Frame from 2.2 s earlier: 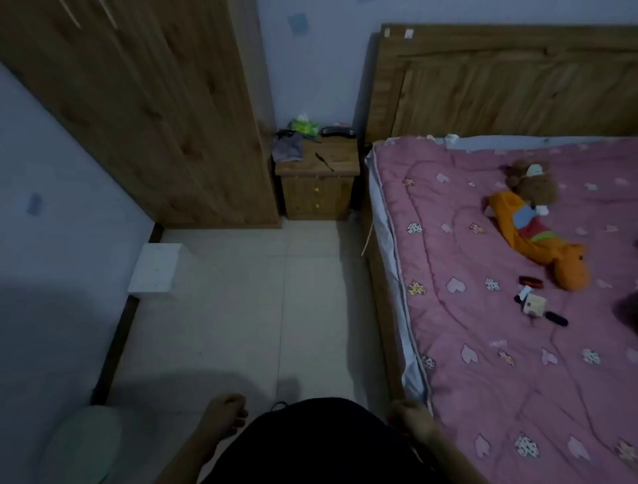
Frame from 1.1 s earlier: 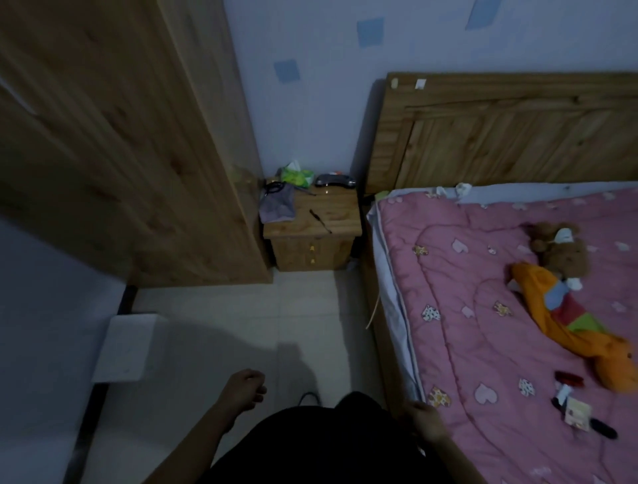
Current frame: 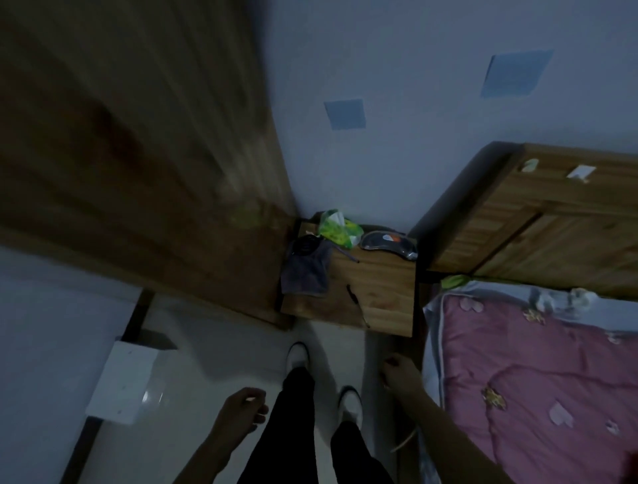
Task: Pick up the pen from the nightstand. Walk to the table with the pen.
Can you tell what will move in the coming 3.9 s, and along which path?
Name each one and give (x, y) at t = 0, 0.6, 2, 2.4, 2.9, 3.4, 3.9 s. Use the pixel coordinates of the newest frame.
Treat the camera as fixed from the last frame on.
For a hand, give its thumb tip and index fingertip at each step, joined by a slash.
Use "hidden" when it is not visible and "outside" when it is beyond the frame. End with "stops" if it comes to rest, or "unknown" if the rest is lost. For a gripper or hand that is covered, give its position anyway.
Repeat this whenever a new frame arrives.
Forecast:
black pen barrel: (357, 305) (356, 300) (447, 467) outside outside outside outside
black pen cap: (352, 294) (351, 291) (451, 453) outside outside outside outside
left hand: (260, 400)/(266, 402) (304, 345)/(310, 342) (304, 361)/(310, 371) (312, 399)/(313, 409) outside outside outside
right hand: (383, 368)/(378, 375) (363, 307)/(363, 312) (438, 462)/(428, 456) outside outside outside outside

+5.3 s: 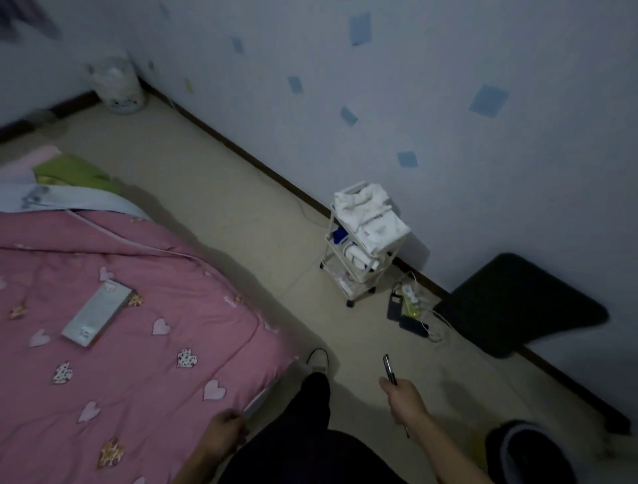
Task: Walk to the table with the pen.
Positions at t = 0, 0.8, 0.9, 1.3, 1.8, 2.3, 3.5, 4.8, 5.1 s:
black pen barrel: (393, 379) (343, 196) (328, 174) (264, 118) (235, 93) (189, 64) (23, 28) outside outside
black pen cap: (388, 364) (337, 191) (322, 169) (258, 116) (230, 91) (185, 63) (17, 28) outside outside
left hand: (240, 427)/(245, 431) (238, 221)/(246, 216) (233, 209)/(238, 205) (207, 186)/(211, 182) (153, 123)/(156, 118) (115, 98)/(118, 94) outside outside outside
right hand: (382, 383)/(390, 398) (337, 202)/(342, 206) (324, 180)/(328, 184) (262, 126)/(267, 124) (231, 96)/(238, 105) (182, 63)/(191, 76) (29, 33)/(29, 27) outside outside

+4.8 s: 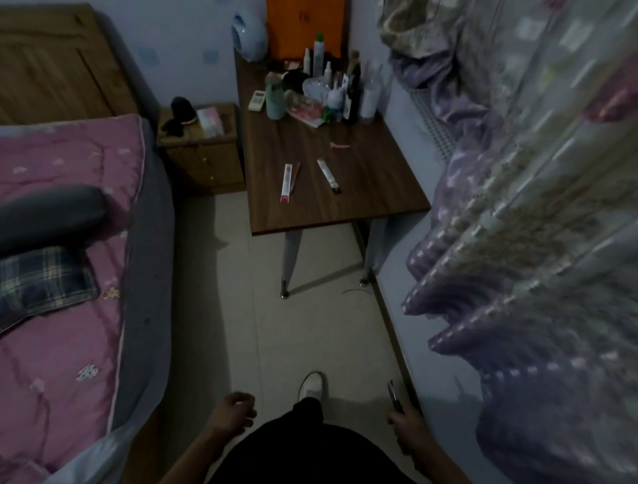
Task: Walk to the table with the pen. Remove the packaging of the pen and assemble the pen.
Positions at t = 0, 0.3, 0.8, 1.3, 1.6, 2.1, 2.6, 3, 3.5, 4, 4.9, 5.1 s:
black pen barrel: (398, 404) (406, 343) (370, 231) (333, 187) (330, 165) (325, 161) (320, 159) (310, 163) (315, 177) (318, 175) (326, 152) (326, 149)
black pen cap: (393, 390) (402, 336) (364, 223) (335, 175) (336, 161) (331, 155) (343, 148) (349, 163) (355, 186) (351, 187) hidden hidden
small pen tip cone: hidden hidden hidden hidden hidden hidden (326, 153) (313, 157) (318, 171) (321, 169) (328, 150) (330, 146)
left hand: (249, 405)/(254, 408) (272, 306)/(277, 308) (273, 250)/(278, 254) (312, 183)/(315, 183) (326, 169)/(326, 173) (324, 158)/(326, 165) (320, 158)/(324, 167) (310, 164)/(319, 168) (317, 174)/(322, 185) (321, 174)/(326, 182) (327, 151)/(334, 157) (328, 147)/(333, 156)
right hand: (391, 418)/(390, 426) (397, 348)/(396, 346) (364, 238)/(365, 244) (324, 184)/(325, 193) (318, 170)/(318, 176) (321, 149)/(320, 157) (339, 141)/(340, 144) (345, 161)/(344, 169) (347, 185)/(352, 185) (342, 188)/(349, 186) (326, 143)/(326, 145) (328, 142)/(325, 142)

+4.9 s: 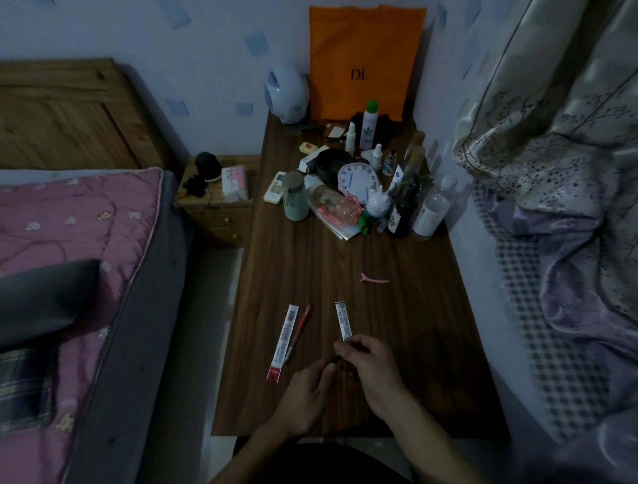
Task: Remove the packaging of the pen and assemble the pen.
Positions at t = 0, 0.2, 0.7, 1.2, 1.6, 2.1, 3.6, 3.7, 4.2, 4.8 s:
small pen tip cone: (337, 353) (339, 354) hidden hidden hidden (337, 356) (385, 366) (385, 367) hidden hidden
left hand: (333, 364)/(344, 378) (334, 361)/(342, 376) (337, 352)/(352, 361) (335, 353)/(348, 369) (332, 358)/(343, 378) (330, 368)/(338, 390) (338, 359)/(339, 379) (339, 358)/(340, 377) (338, 371)/(349, 384) (328, 374)/(331, 393)
right hand: (334, 345)/(334, 349) (337, 343)/(332, 344) (340, 340)/(336, 338) (337, 339)/(334, 338) (332, 344)/(331, 344) (338, 349)/(333, 347) (382, 372)/(382, 365) (383, 373)/(384, 363) (348, 360)/(345, 355) (351, 338)/(340, 341)

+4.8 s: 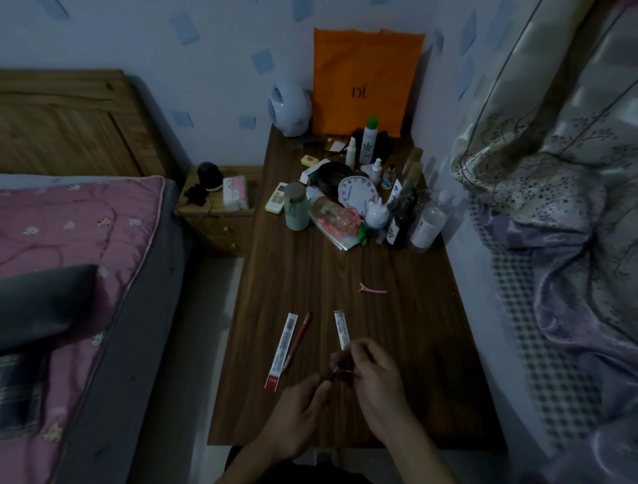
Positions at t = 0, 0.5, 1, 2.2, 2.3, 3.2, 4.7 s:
black pen barrel: (327, 379) (329, 382) (325, 378) (323, 394) (322, 393) (332, 398) (332, 398)
thin pen refill with pale end: hidden (340, 368) (407, 326) (397, 375) (397, 375) hidden hidden
black and white refill package: (343, 334) (343, 334) (343, 334) (343, 334) (343, 334) (343, 334) (327, 340)
left hand: (329, 380)/(331, 400) (332, 383)/(337, 401) (327, 376)/(331, 395) (330, 378)/(323, 369) (332, 377)/(324, 367) (327, 361)/(327, 367) (335, 333)/(343, 338)
right hand: (352, 345)/(340, 348) (352, 350)/(340, 348) (404, 327)/(390, 331) (394, 376)/(396, 377) (393, 376)/(396, 376) (356, 350)/(361, 347) (333, 331)/(334, 312)

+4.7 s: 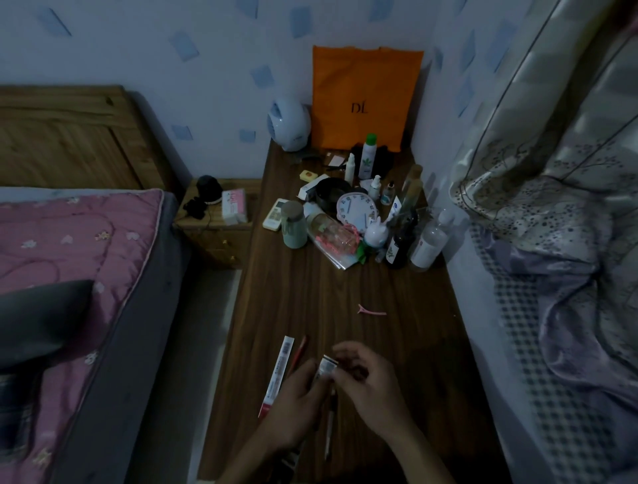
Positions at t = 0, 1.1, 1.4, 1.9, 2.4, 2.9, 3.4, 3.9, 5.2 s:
black pen barrel: (330, 424) (330, 424) (330, 424) (330, 424) (330, 424) (330, 424) (330, 424) (330, 424) (336, 411)
black and white refill package: (321, 377) (319, 410) (314, 391) (284, 377) (306, 366) (294, 370) (268, 378) (271, 380) (308, 409)
thin black ink refill: hidden hidden hidden hidden hidden (343, 423) (333, 401) (371, 399) (358, 404)
left hand: (329, 368)/(338, 372) (330, 409)/(315, 420) (299, 381)/(291, 361) (278, 348)/(301, 361) (322, 365)/(330, 387) (298, 350)/(326, 379) (245, 347)/(278, 360) (262, 357)/(279, 367) (346, 408)/(350, 428)
right hand: (328, 367)/(329, 346) (332, 400)/(331, 392) (364, 389)/(367, 381) (335, 402)/(331, 395) (325, 411)/(309, 402) (329, 407)/(317, 401) (344, 403)/(336, 397) (393, 392)/(389, 387) (361, 395)/(359, 397)

